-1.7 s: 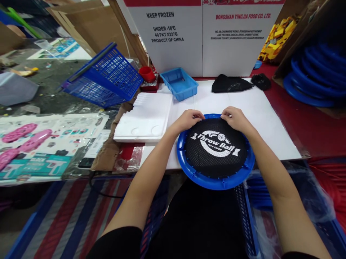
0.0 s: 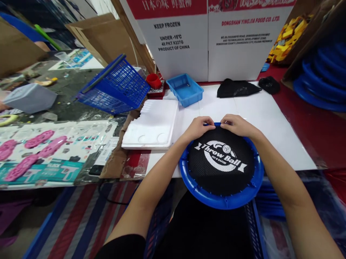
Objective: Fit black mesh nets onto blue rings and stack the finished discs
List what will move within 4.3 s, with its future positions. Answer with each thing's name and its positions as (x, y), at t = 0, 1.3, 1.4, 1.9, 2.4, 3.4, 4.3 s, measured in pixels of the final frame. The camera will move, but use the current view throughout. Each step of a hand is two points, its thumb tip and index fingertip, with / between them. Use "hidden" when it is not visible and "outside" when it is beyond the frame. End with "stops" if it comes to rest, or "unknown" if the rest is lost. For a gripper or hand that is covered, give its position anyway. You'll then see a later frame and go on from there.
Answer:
blue ring with black Throw Ball mesh: (221, 164) (220, 163) (220, 162) (219, 164) (216, 167) (217, 155) (216, 152)
left hand: (215, 128)/(214, 128) (213, 125)/(214, 125) (213, 126)/(214, 126) (214, 130)/(215, 129) (220, 142)/(224, 131) (228, 158)/(236, 139) (221, 159)/(224, 152)
right hand: (221, 126)/(221, 128) (221, 126)/(222, 127) (222, 126)/(220, 126) (219, 129)/(216, 129) (222, 127)/(218, 126) outside outside

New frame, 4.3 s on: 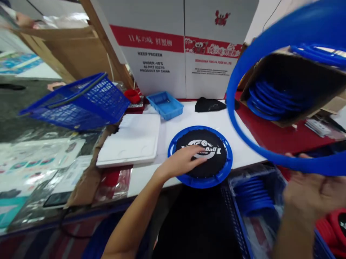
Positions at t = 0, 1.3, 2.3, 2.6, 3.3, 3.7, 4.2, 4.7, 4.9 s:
blue ring with black Throw Ball mesh: (200, 155) (202, 160) (211, 169) (212, 172) (213, 173) (215, 173) (218, 175) (215, 176) (214, 175)
blue plastic cover ring: (303, 90) (201, 161) (214, 169) (213, 172) (212, 173) (215, 172) (219, 175) (216, 175) (215, 174)
left hand: (204, 159)/(206, 154) (199, 196)/(196, 184) (216, 193)/(205, 169) (216, 196)/(204, 169) (211, 196)/(206, 173) (213, 196)/(209, 175) (215, 197)/(211, 177) (204, 199)/(205, 178) (201, 198)/(205, 184)
right hand: (309, 166)/(317, 157) (216, 195)/(207, 183) (254, 186)/(248, 175) (256, 192)/(250, 179) (252, 195)/(246, 185) (253, 195)/(248, 188) (257, 196)/(252, 190) (250, 201)/(243, 194) (246, 201)/(238, 195)

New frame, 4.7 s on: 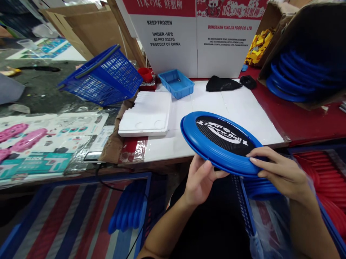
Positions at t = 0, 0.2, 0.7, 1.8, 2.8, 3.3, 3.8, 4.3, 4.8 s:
blue ring with black Throw Ball mesh: (223, 143) (222, 143) (224, 144) (226, 138) (228, 138) stops
blue plastic cover ring: (224, 140) (223, 141) (225, 138) (226, 135) (228, 135) (229, 136) stops
left hand: (211, 160)/(212, 145) (207, 160)/(212, 151) (210, 160)/(213, 150) (220, 148)/(220, 137) (214, 145)/(220, 136) (212, 145)/(218, 134) (212, 145)/(218, 132) (205, 143)/(219, 136) (208, 143)/(214, 142)
right hand: (258, 171)/(251, 161) (253, 172)/(246, 162) (259, 167)/(252, 156) (267, 162)/(260, 149) (269, 162)/(264, 150) (269, 162)/(265, 150) (267, 164)/(262, 152) (260, 169)/(251, 160) (247, 172)/(237, 166)

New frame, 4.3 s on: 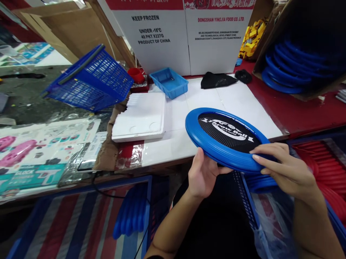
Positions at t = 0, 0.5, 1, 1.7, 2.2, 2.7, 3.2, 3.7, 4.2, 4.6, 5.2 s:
blue ring with black Throw Ball mesh: (228, 140) (228, 138) (225, 139) (223, 139) (219, 137) (217, 138) (221, 143) (220, 143) (214, 141) (221, 152) (220, 183)
blue plastic cover ring: (228, 138) (228, 136) (225, 139) (223, 139) (219, 137) (217, 138) (221, 143) (220, 143) (214, 141) (221, 149) (220, 181)
left hand: (201, 144)/(217, 135) (206, 143)/(212, 141) (208, 151)/(208, 153) (212, 156)/(204, 163) (214, 163)/(207, 162) (214, 166)/(204, 157) (213, 169)/(203, 158) (210, 168)/(201, 157) (207, 168)/(196, 157) (202, 174)/(197, 166) (184, 184)/(193, 178)
right hand: (261, 167)/(251, 159) (248, 169)/(237, 165) (241, 172)/(230, 168) (237, 171)/(252, 156) (242, 164)/(238, 155) (238, 165)/(239, 156) (253, 157)/(248, 154) (250, 157)/(248, 154) (240, 165)/(238, 162) (251, 165)/(257, 155) (256, 191)/(245, 175)

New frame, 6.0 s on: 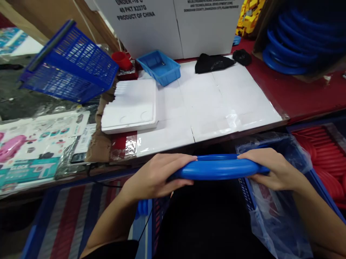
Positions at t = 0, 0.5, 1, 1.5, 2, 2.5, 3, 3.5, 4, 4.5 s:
blue ring with black Throw Ball mesh: (216, 167) (219, 164) (216, 159) (211, 165) (218, 163) (217, 165) (218, 173) (217, 177) (215, 176) (210, 168)
blue plastic cover ring: (216, 165) (219, 162) (216, 158) (211, 162) (218, 159) (217, 161) (218, 169) (217, 173) (215, 173) (210, 166)
left hand: (189, 184)/(198, 160) (186, 183)/(196, 152) (183, 174)/(192, 153) (175, 168)/(180, 158) (203, 172)/(210, 151) (192, 174)/(199, 156) (202, 193)/(205, 161) (201, 194)/(208, 166) (199, 187)/(205, 168) (187, 184)/(192, 163)
right hand: (248, 172)/(237, 159) (254, 167)/(245, 153) (247, 163)/(240, 149) (246, 168)/(235, 150) (238, 168)/(228, 155) (240, 174)/(236, 156) (237, 196)/(233, 164) (240, 190)/(236, 168) (232, 187)/(228, 168) (233, 179)/(229, 162)

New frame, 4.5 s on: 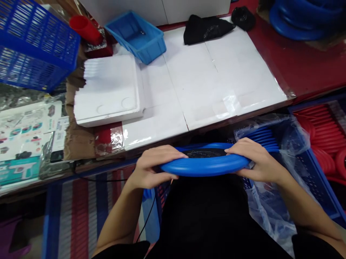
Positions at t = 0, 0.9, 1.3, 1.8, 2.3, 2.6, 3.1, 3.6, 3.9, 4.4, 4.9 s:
blue ring with black Throw Ball mesh: (205, 160) (212, 157) (216, 156) (209, 157) (206, 159) (213, 156) (195, 159) (209, 155) (214, 157) (222, 158) (221, 162)
blue plastic cover ring: (205, 158) (212, 154) (216, 154) (209, 154) (206, 157) (213, 154) (195, 157) (209, 153) (214, 154) (222, 156) (221, 160)
left hand: (179, 180)/(184, 157) (201, 168)/(205, 150) (206, 177)/(211, 152) (203, 164)/(204, 148) (183, 176)/(188, 153) (207, 166)/(206, 150) (165, 179)/(168, 154) (190, 165)/(194, 147) (195, 171)/(206, 148) (207, 176)/(221, 153) (204, 174)/(214, 156)
right hand: (231, 170)/(226, 153) (222, 165)/(219, 147) (230, 167)/(225, 150) (214, 161)/(214, 148) (230, 164)/(227, 144) (222, 160)/(219, 146) (230, 165)/(224, 141) (229, 166)/(228, 143) (225, 170)/(223, 151) (235, 170)/(231, 159) (236, 171)/(232, 154)

